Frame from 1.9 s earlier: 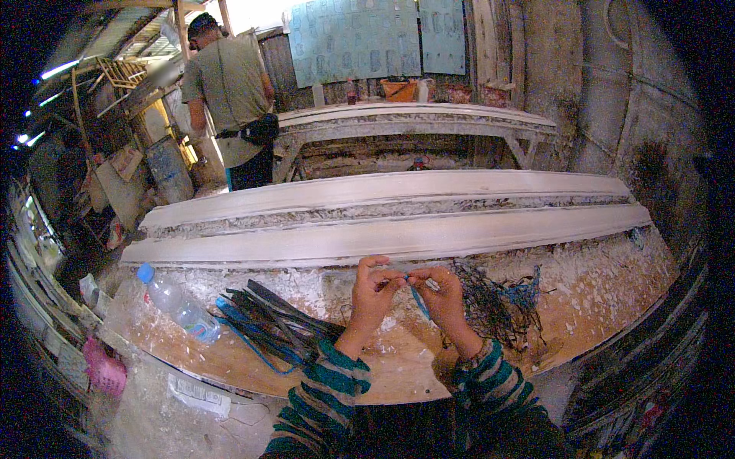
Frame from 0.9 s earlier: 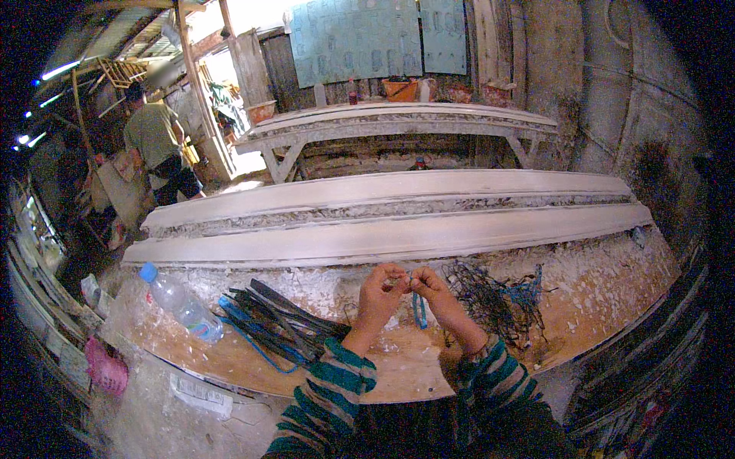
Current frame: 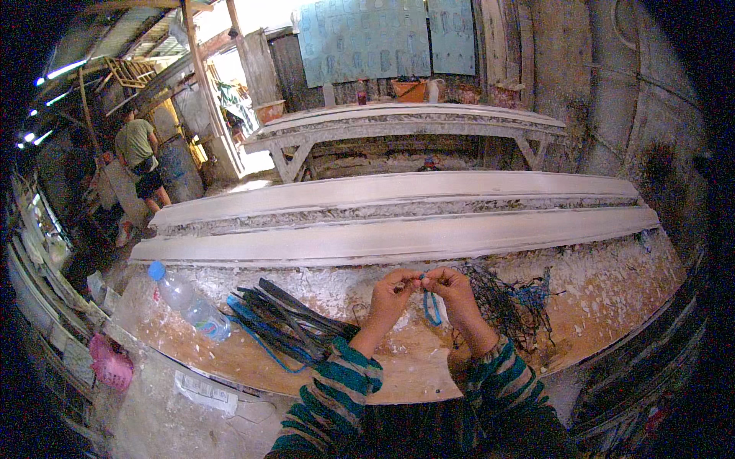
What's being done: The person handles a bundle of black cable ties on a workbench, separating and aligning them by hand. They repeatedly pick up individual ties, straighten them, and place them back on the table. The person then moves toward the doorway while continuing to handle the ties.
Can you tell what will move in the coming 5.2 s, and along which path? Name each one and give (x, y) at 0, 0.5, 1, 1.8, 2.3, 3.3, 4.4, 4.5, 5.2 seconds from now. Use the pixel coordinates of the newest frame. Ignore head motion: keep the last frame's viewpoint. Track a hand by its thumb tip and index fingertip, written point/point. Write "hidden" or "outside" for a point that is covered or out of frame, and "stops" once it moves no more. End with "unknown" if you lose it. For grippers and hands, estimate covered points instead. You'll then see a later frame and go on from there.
thin blue plastic strip: (431, 304) (432, 305) (436, 308) (420, 295) (428, 272) (413, 279) (396, 285) (395, 287) (449, 287)
left hand: (420, 281)/(421, 276) (422, 287)/(422, 279) (416, 283)/(419, 282) (407, 275)/(408, 277) (426, 286)/(417, 263) (399, 278)/(399, 280) (386, 268)/(384, 268) (386, 270)/(385, 270) (439, 317)/(435, 314)
right hand: (425, 281)/(426, 281) (423, 284)/(425, 279) (422, 285)/(420, 281) (419, 292)/(429, 280) (423, 288)/(426, 278) (434, 282)/(429, 274) (414, 310)/(408, 301) (414, 310)/(407, 302) (453, 262)/(454, 259)

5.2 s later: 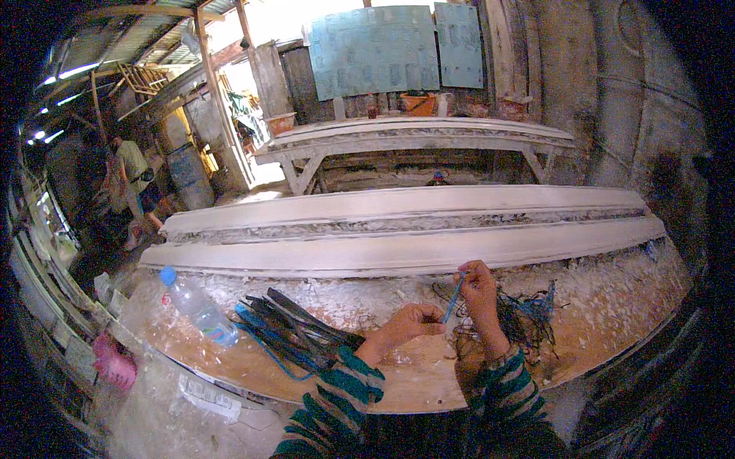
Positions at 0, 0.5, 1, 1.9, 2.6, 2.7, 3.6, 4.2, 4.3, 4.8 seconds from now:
thin blue plastic strip: (454, 299) (411, 291) (421, 291) (443, 293) (402, 305) (402, 305) (443, 281) (403, 299) (407, 300) (414, 304)
left hand: (443, 329)/(440, 326) (392, 282)/(390, 284) (411, 294)/(409, 293) (433, 309)/(426, 313) (393, 284)/(396, 283) (395, 285)/(398, 283) (434, 296)/(428, 298) (403, 279)/(393, 287) (406, 282)/(396, 287) (417, 292)/(409, 295)
right hand: (458, 276)/(460, 272) (427, 309)/(426, 302) (432, 307)/(434, 306) (454, 279)/(458, 276) (412, 329)/(410, 321) (414, 326)/(413, 319) (462, 277)/(462, 275) (410, 329)/(407, 321) (413, 327)/(412, 320) (413, 330)/(416, 324)

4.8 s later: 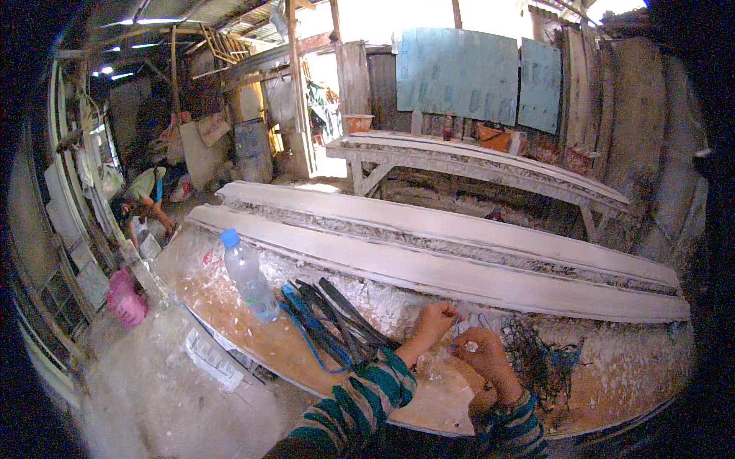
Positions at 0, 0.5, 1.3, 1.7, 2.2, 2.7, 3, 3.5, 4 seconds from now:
thin blue plastic strip: (458, 328) (462, 329) (486, 317) (498, 326) (469, 311) (471, 308) (458, 313) (445, 318) hidden
left hand: (462, 317)/(453, 318) (464, 316)/(452, 321) (476, 326)/(471, 324) (485, 342)/(485, 344) (452, 305)/(451, 302) (448, 305)/(448, 306) (440, 294)/(439, 298) (434, 288)/(433, 295) (441, 286)/(444, 284)
right hand: (453, 352)/(457, 346) (457, 351)/(460, 346) (496, 322)/(504, 324) (502, 314)/(502, 312) (487, 321)/(487, 322) (491, 316)/(490, 317) (475, 327)/(476, 330) (454, 344)/(454, 350) (538, 309)/(528, 304)

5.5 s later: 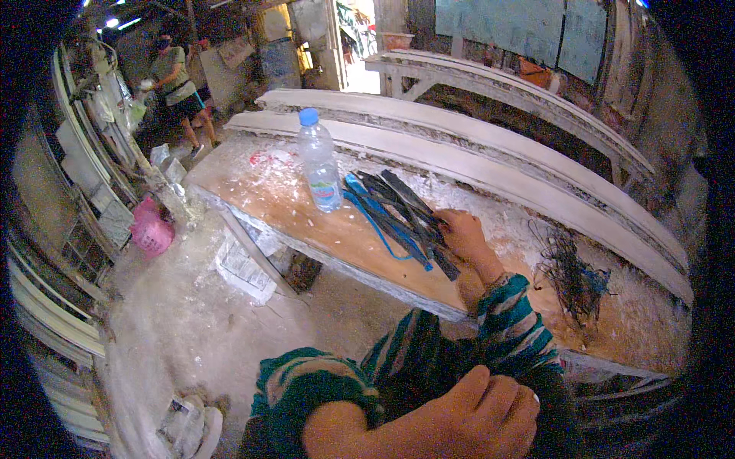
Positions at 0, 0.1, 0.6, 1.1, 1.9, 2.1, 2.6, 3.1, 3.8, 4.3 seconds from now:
wide black plastic strip: (423, 211) (423, 213) (451, 199) (486, 229) (513, 203) (520, 207) (524, 218) (516, 221) (519, 222) (514, 218)
left hand: (482, 431)/(506, 415) (467, 428)/(487, 406) (461, 255)/(462, 245) (488, 232)/(482, 241) (513, 200)/(505, 207) (516, 208)/(509, 217) (521, 225)/(511, 232) (513, 218)/(508, 217) (514, 209)/(512, 215) (510, 211)/(510, 210)
right hand: (440, 226)/(437, 222) (441, 229)/(438, 225) (469, 230)/(470, 224) (487, 247)/(493, 234) (517, 212)/(515, 218) (523, 217)/(522, 221) (523, 213)/(524, 221) (520, 215)/(523, 225) (520, 215)/(519, 221) (514, 222)/(512, 217)

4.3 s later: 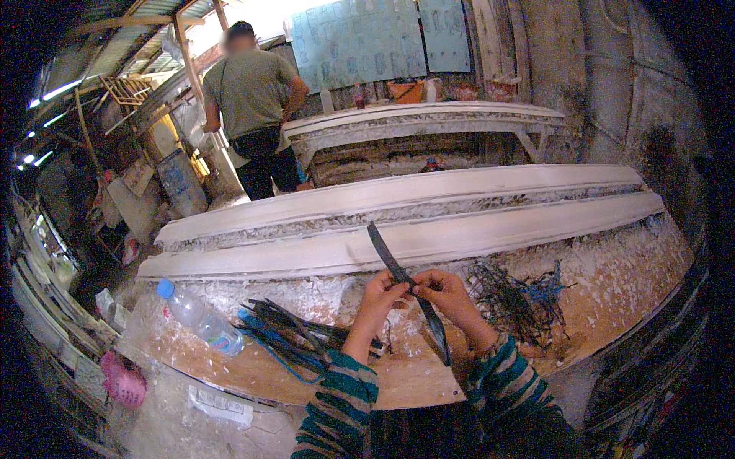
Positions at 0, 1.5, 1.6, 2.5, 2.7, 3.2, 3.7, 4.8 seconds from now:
right hand: (416, 290)/(413, 284) (421, 284)/(421, 272) (421, 284)/(421, 272) (421, 285)/(422, 271) (421, 287)/(423, 271) (421, 292)/(429, 282) stops

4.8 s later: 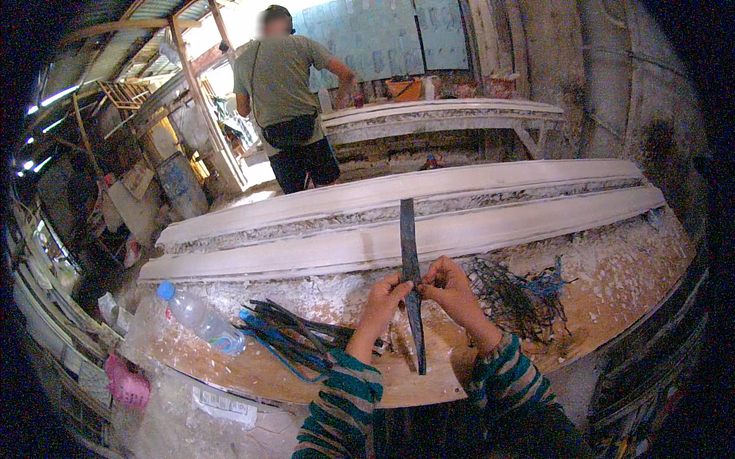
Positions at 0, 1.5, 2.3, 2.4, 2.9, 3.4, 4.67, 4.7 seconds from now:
wide black plastic strip: (412, 285) (306, 277) (294, 291) (291, 293) (291, 291) (299, 286) (396, 281) (397, 281)
thin black plastic strand: hidden (429, 292) (443, 283) (447, 270) (508, 269) hidden hidden hidden
left hand: (411, 282)/(416, 283) (284, 271)/(288, 269) (266, 279)/(269, 279) (263, 281)/(266, 279) (263, 283)/(267, 283) (277, 272)/(282, 271) (391, 275)/(397, 271) (392, 275)/(398, 272)
right hand: (421, 288)/(431, 279) (437, 303)/(441, 290) (447, 282)/(452, 274) (457, 268)/(462, 262) (537, 238)/(533, 240) (531, 235)/(529, 238) (427, 284)/(427, 273) (426, 286)/(425, 274)

